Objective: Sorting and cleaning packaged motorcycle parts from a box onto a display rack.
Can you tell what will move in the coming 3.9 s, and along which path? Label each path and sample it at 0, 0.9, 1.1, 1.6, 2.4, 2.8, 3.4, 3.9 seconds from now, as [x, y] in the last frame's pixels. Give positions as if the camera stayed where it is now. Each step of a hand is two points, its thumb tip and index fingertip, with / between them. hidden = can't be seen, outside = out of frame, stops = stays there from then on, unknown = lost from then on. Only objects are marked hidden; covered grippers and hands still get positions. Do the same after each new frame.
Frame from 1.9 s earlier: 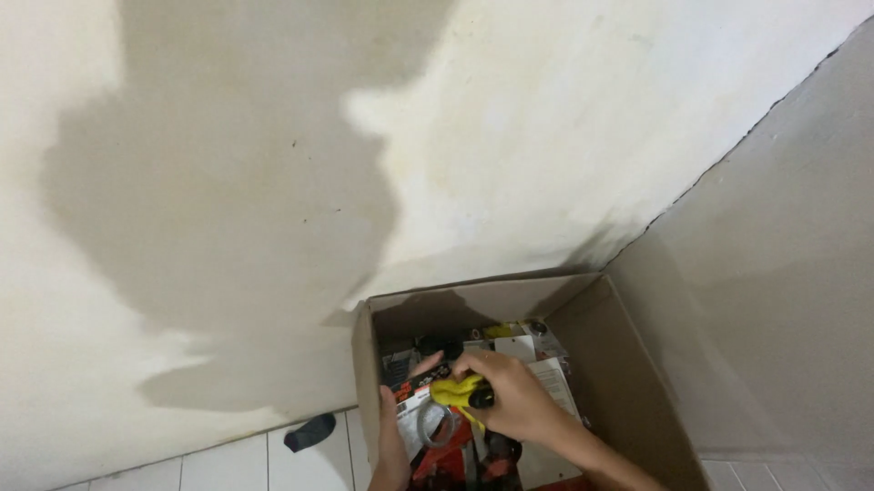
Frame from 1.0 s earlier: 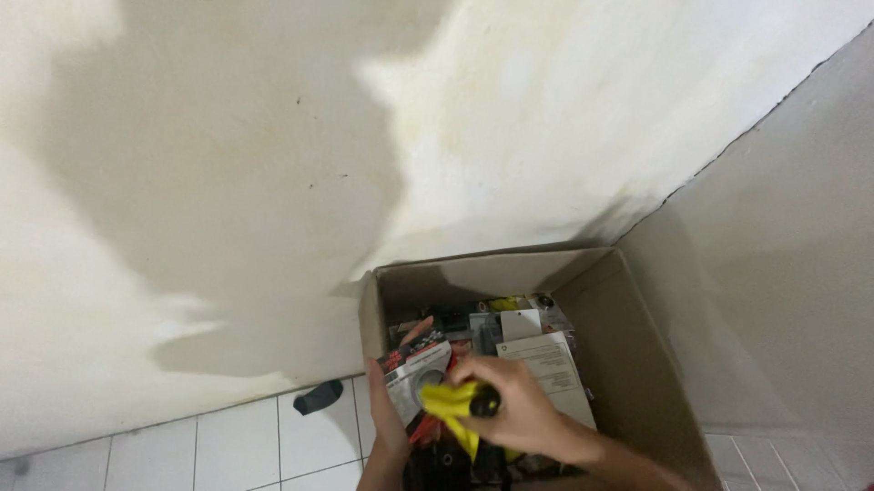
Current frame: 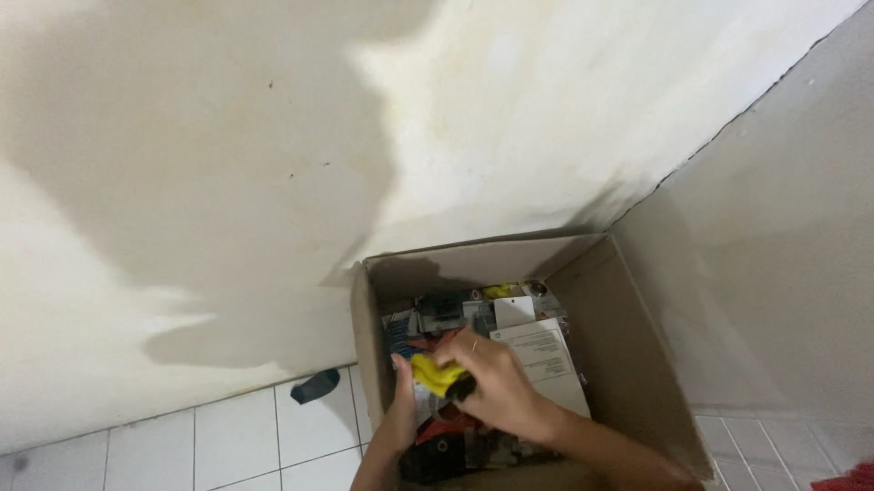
yellow and black cloth: [440, 376] [457, 361] [459, 371] [462, 376] [462, 404] [458, 384] [441, 400] [440, 392]
metal ring in white and red package: [430, 389] [423, 374] [417, 373] [420, 368] [415, 368] [430, 378] [427, 375] [422, 376]
left hand: [391, 358]/[442, 368] [382, 350]/[417, 319] [372, 352]/[412, 320] [381, 347]/[418, 319] [372, 348]/[405, 316] [389, 345]/[429, 324] [378, 345]/[430, 324] [380, 345]/[424, 318]
right hand: [456, 383]/[445, 363] [459, 374]/[455, 344] [461, 384]/[456, 353] [458, 389]/[460, 360] [460, 419]/[456, 389] [468, 391]/[459, 371] [439, 410]/[442, 388] [444, 408]/[436, 381]

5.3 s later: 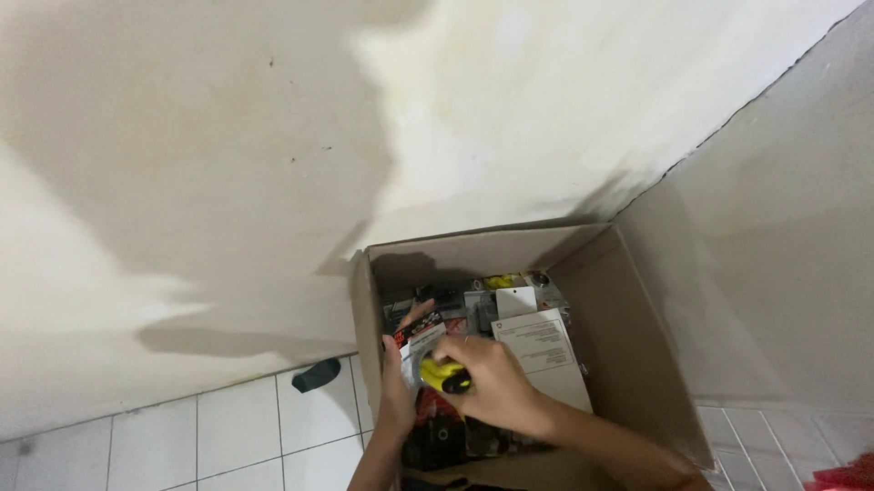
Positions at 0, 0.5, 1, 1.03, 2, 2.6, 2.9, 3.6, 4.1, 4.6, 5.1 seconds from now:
yellow and black cloth: [444, 376] [469, 347] [466, 342] [464, 348] [440, 383] [442, 384] [449, 358] [466, 370] [445, 383] [457, 345] [469, 317]
metal ring in white and red package: [425, 357] [436, 368] [432, 363] [432, 363] [438, 353] [436, 357] [436, 377] [423, 358] [427, 356] [440, 362] [451, 377]
left hand: [386, 333]/[430, 304] [396, 333]/[442, 306] [389, 335]/[428, 306] [385, 336]/[427, 305] [394, 337]/[453, 302] [396, 348]/[449, 370] [403, 336]/[444, 313] [376, 334]/[421, 304] [385, 338]/[431, 307] [414, 338]/[430, 374] [415, 345]/[429, 369]
right hand: [443, 386]/[442, 365] [452, 351]/[466, 337] [487, 350]/[468, 334] [484, 356]/[466, 339] [445, 383]/[448, 373] [447, 384]/[448, 373] [474, 361]/[454, 352] [471, 379]/[471, 361] [452, 401]/[448, 373] [457, 357]/[460, 340] [476, 330]/[476, 305]

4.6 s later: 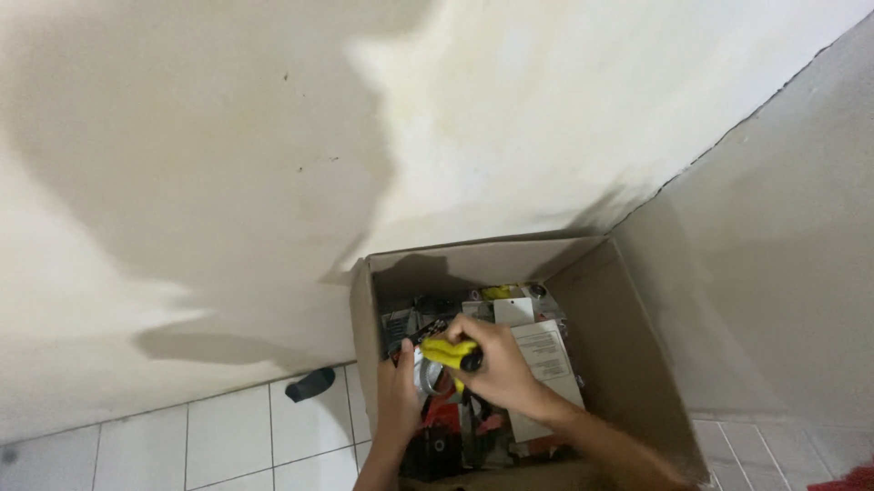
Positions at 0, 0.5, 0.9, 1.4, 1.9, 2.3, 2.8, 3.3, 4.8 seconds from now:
yellow and black cloth: [449, 355] [464, 327] [445, 371] [444, 376] [468, 378] [486, 390] [466, 437] [494, 385] [460, 377]
metal ring in white and red package: [433, 371] [444, 386] [439, 394] [436, 391] [454, 408] [463, 420] [460, 384] [440, 373] [433, 379]
left hand: [406, 348]/[422, 384] [408, 354]/[422, 378] [394, 354]/[433, 379] [397, 360]/[426, 375] [423, 360]/[450, 352] [439, 373]/[444, 404] [416, 363]/[431, 381] [400, 352]/[424, 358] [425, 341]/[465, 330]
right hand: [450, 366]/[453, 349] [468, 339]/[468, 314] [456, 370]/[430, 352] [451, 394]/[428, 358] [483, 393]/[454, 361] [490, 399]/[480, 364] [466, 454]/[467, 417] [497, 361]/[501, 342] [468, 367]/[470, 336]

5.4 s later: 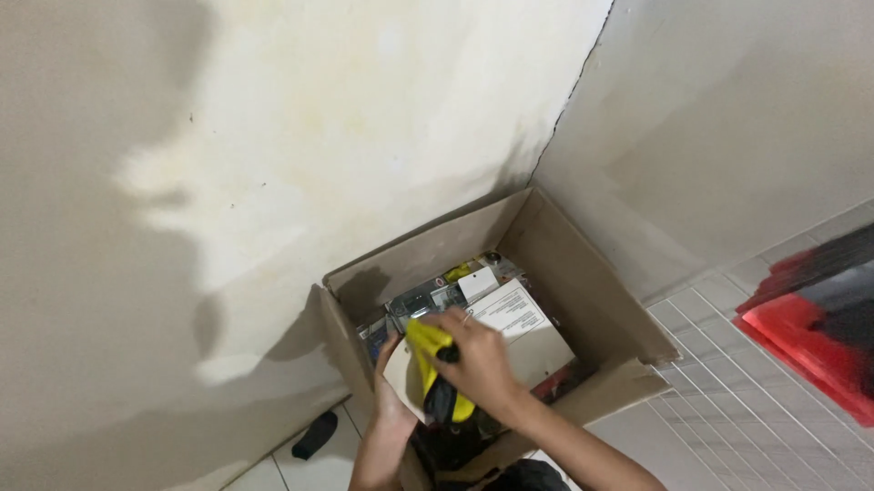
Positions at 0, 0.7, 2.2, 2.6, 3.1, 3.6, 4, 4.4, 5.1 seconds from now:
yellow and black cloth: [436, 366] [424, 377] [527, 383] stops
metal ring in white and red package: [408, 376] [399, 363] [488, 375] outside outside outside outside outside outside
right hand: [433, 347]/[426, 321] [421, 372]/[405, 339] [500, 393]/[498, 382] unknown

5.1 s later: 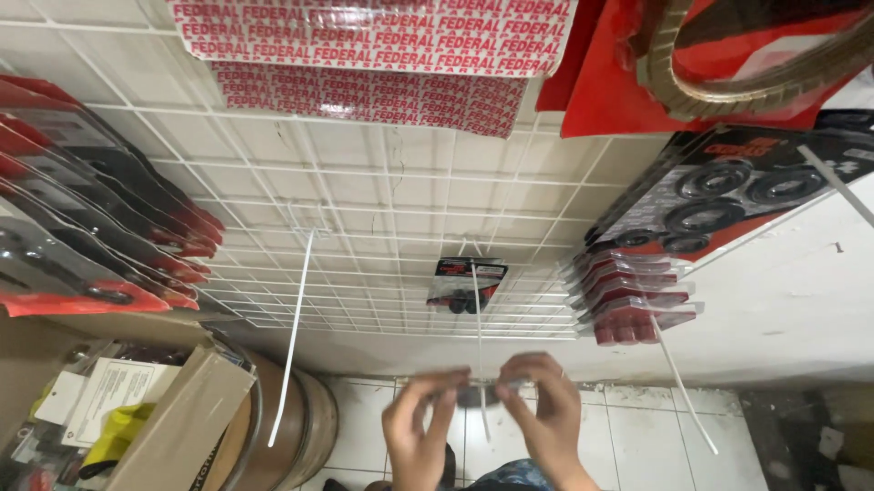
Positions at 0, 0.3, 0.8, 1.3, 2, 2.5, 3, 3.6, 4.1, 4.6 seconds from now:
yellow and black cloth: [117, 436] [117, 436] [117, 436] [117, 436] [117, 436] [153, 404] [115, 380] [174, 397] [197, 413] [153, 417]
metal ring in white and red package: [477, 394] [464, 305] [457, 279] hidden hidden hidden hidden hidden hidden hidden
left hand: [460, 394]/[458, 384] [446, 294]/[439, 287] [324, 382]/[331, 371] outside outside outside outside outside outside outside
right hand: [494, 392]/[500, 385] [490, 302]/[499, 290] [439, 349]/[434, 355] [195, 471]/[197, 470] [58, 456]/[112, 406] [106, 404]/[108, 398] [37, 404]/[63, 404] [149, 461]/[116, 477] [149, 470]/[154, 459] [84, 467]/[99, 470]

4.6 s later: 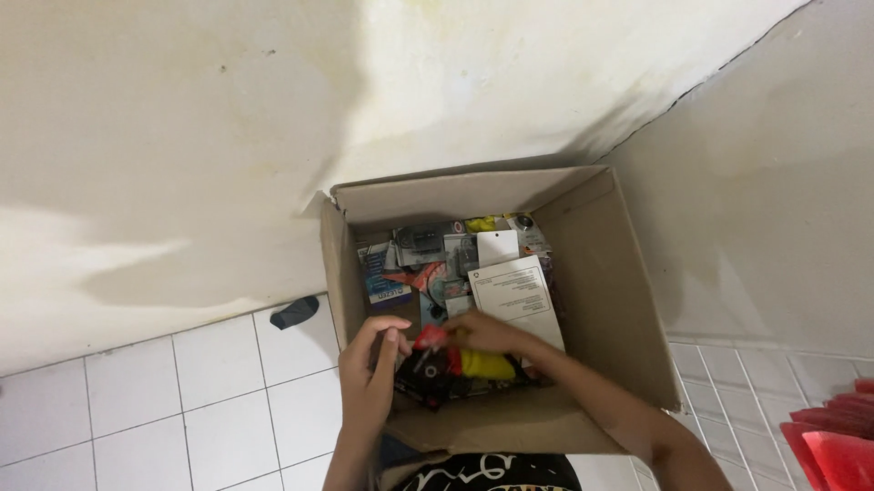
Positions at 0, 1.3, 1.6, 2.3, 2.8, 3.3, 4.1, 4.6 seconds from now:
yellow and black cloth: [488, 364] [504, 339] [499, 318] [568, 288] [564, 289] [532, 296] [480, 366] [439, 282]
red and black blister pack with gray back: [429, 366] [388, 324] [397, 270] [395, 263] stops
large white package with printed text: [516, 306] [516, 306] [516, 306] [536, 309] [532, 310] [518, 288] stops
white-backed package with hang hole: [497, 248] [497, 248] [497, 248] [486, 261] [485, 258] [475, 249] [408, 326] [404, 322]
narrow blister pack with gray back: [460, 311] [452, 330] [447, 317] [452, 300] [452, 300] [452, 300] hidden hidden
left hand: [395, 332]/[411, 325] [401, 327]/[364, 299] [395, 335]/[362, 302] [394, 337]/[363, 300] [389, 331]/[372, 304] [389, 324]/[384, 306] [376, 303]/[417, 291] [375, 365]/[383, 346]
right hand: [444, 343]/[437, 346] [460, 317]/[456, 312] [452, 344]/[428, 321] [525, 273]/[510, 258] [518, 269]/[517, 272] [487, 290]/[484, 261] [446, 330]/[434, 327] [413, 341]/[412, 315]

